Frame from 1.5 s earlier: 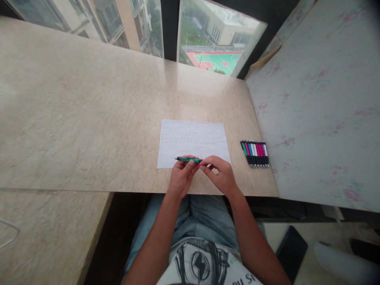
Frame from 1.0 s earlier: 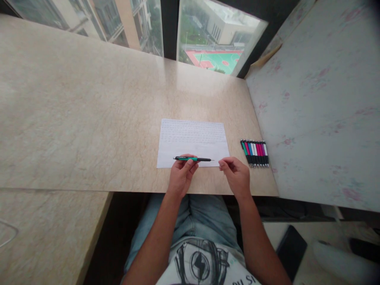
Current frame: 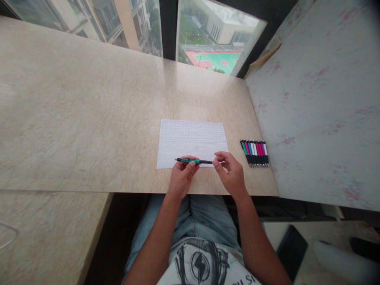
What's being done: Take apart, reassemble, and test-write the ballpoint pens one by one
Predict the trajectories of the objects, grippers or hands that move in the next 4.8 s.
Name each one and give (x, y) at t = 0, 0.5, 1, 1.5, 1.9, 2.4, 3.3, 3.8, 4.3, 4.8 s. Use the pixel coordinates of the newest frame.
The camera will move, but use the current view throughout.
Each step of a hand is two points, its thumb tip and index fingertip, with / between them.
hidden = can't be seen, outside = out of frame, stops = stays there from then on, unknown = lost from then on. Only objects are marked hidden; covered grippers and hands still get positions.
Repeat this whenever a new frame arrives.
green ballpoint pen: (195, 161) (195, 161) (197, 162) (197, 163) (201, 164) (223, 160) (235, 154) (240, 152) (237, 144) (232, 143)
left hand: (195, 163)/(193, 160) (195, 163)/(193, 160) (197, 163)/(195, 161) (197, 164)/(196, 161) (203, 166)/(200, 159) (193, 160)/(195, 156) (194, 165)/(198, 162) (194, 164)/(197, 158) (197, 165)/(198, 159) (197, 165)/(198, 159)
right hand: (215, 162)/(215, 155) (214, 162)/(211, 164) (214, 162)/(214, 172) (216, 162)/(215, 172) (208, 171)/(206, 164) (219, 167)/(234, 146) (231, 157)/(249, 145) (229, 150)/(234, 147) (225, 136)/(222, 143) (221, 136)/(220, 145)

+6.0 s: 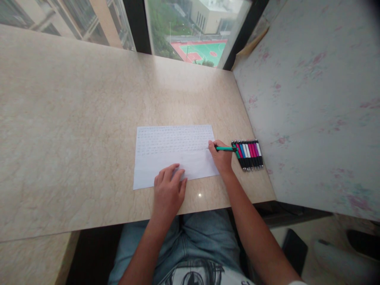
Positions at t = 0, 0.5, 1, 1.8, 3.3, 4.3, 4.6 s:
green ballpoint pen: (222, 148) (222, 148) (222, 148) (223, 149) (222, 164) (225, 161) (234, 156)
right hand: (211, 142)/(212, 152) (211, 142)/(213, 152) (211, 142)/(214, 152) (211, 142)/(214, 152) (222, 161)/(231, 148) (224, 159)/(222, 154) (232, 158)/(231, 152)

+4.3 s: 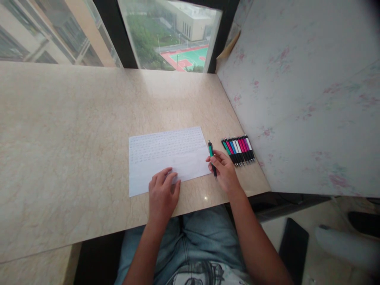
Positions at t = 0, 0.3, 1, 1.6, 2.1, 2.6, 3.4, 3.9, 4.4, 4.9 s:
green ballpoint pen: (213, 159) (224, 154) (225, 153) (225, 152) (225, 152) (226, 154) (226, 154) (226, 154) (223, 149) hidden
bunch of colored pens: (239, 150) (239, 150) (239, 150) (239, 150) (239, 150) (239, 150) (239, 150) (239, 150) (236, 146) (240, 139)
left hand: (177, 181)/(178, 175) (176, 181)/(177, 175) (177, 181)/(177, 175) (177, 181)/(177, 175) (177, 182)/(177, 176) (173, 186)/(175, 181) (181, 190)/(183, 198) (179, 189)/(180, 183) (181, 189)/(184, 185) (204, 188)/(207, 183)
right hand: (212, 158)/(211, 153) (223, 156)/(222, 151) (227, 157)/(227, 155) (228, 157)/(228, 153) (228, 156)/(228, 153) (189, 179)/(188, 189) (181, 184)/(184, 194) (205, 169)/(203, 174) (225, 152)/(245, 141) (243, 147)/(246, 140)

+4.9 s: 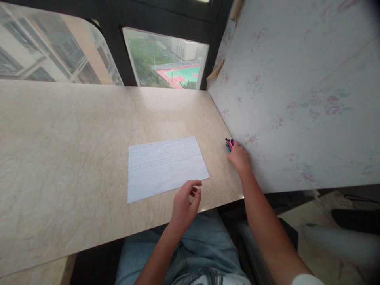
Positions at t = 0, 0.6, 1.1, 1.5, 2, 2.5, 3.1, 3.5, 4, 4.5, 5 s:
bunch of colored pens: (230, 146) (110, 181) (91, 173) (103, 174) stops
green ballpoint pen: hidden hidden hidden hidden (84, 170) (79, 173) (69, 177) (99, 179) (157, 191) (165, 193) (166, 192)
silver pen tip cone: hidden hidden hidden hidden hidden hidden hidden (120, 197) (177, 190) (186, 191) (187, 189)
black pen grip sleeve: hidden hidden hidden hidden hidden hidden hidden (113, 191) (170, 190) (180, 192) (181, 190)
left hand: (200, 191)/(202, 187) (118, 182)/(127, 174) (78, 188)/(78, 181) (101, 182)/(96, 172) (94, 182)/(98, 177) (89, 185)/(92, 179) (70, 184)/(69, 181) (110, 192)/(107, 181) (167, 191)/(162, 188) (171, 193)/(172, 193) (175, 192)/(176, 190)
right hand: (233, 154)/(236, 147) (124, 181)/(124, 179) (101, 174)/(102, 168) (124, 171)/(119, 163) (142, 173)/(136, 167) (170, 180)/(168, 174) (184, 182)/(181, 177) (189, 183)/(185, 178) (191, 178)/(191, 174) (185, 185)/(188, 199) (186, 185)/(187, 198)

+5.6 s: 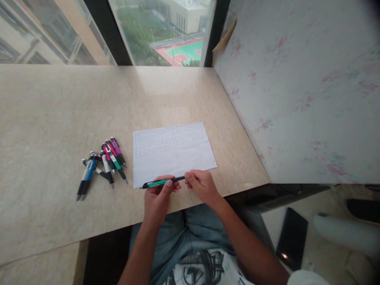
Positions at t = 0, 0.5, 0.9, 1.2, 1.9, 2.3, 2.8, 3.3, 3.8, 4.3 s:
silver pen tip cone: (186, 177) (184, 175) (191, 164) (180, 146) (176, 146) stops
black pen grip sleeve: (179, 178) (177, 177) (172, 177) (173, 176) (172, 175) (177, 177) (176, 176) (174, 177) (193, 160) (181, 148)
left hand: (171, 181)/(171, 178) (170, 181)/(171, 177) (165, 179)/(167, 176) (164, 179)/(166, 176) (164, 180)/(166, 176) (171, 181)/(172, 177) (171, 180)/(169, 176) (169, 180)/(168, 176) (163, 179)/(163, 176) (163, 180)/(163, 176)
right hand: (186, 174)/(185, 184) (185, 175)/(183, 176) (191, 165)/(190, 165) (183, 149)/(179, 149) (178, 164)/(178, 174) (182, 173)/(184, 184) (182, 177)/(180, 177) (180, 179)/(178, 175) (196, 163)/(196, 160) (185, 153)/(180, 150)

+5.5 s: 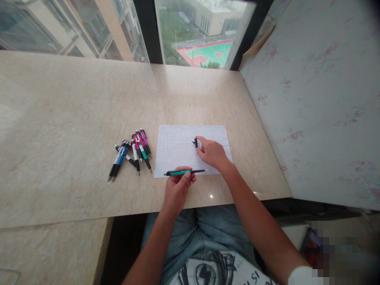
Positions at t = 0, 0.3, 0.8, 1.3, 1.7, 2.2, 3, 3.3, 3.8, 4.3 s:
black pen grip sleeve: (197, 142) (201, 143) (207, 143) (205, 142) (204, 142) (202, 141) (193, 139) stops
right hand: (199, 149)/(197, 138) (205, 153)/(204, 143) (208, 150)/(207, 143) (195, 143)/(193, 140) (191, 142)/(191, 143) (202, 145)/(200, 141) (194, 141)/(192, 138) (197, 152)/(197, 165) (200, 177)/(199, 180) (205, 172)/(204, 174)

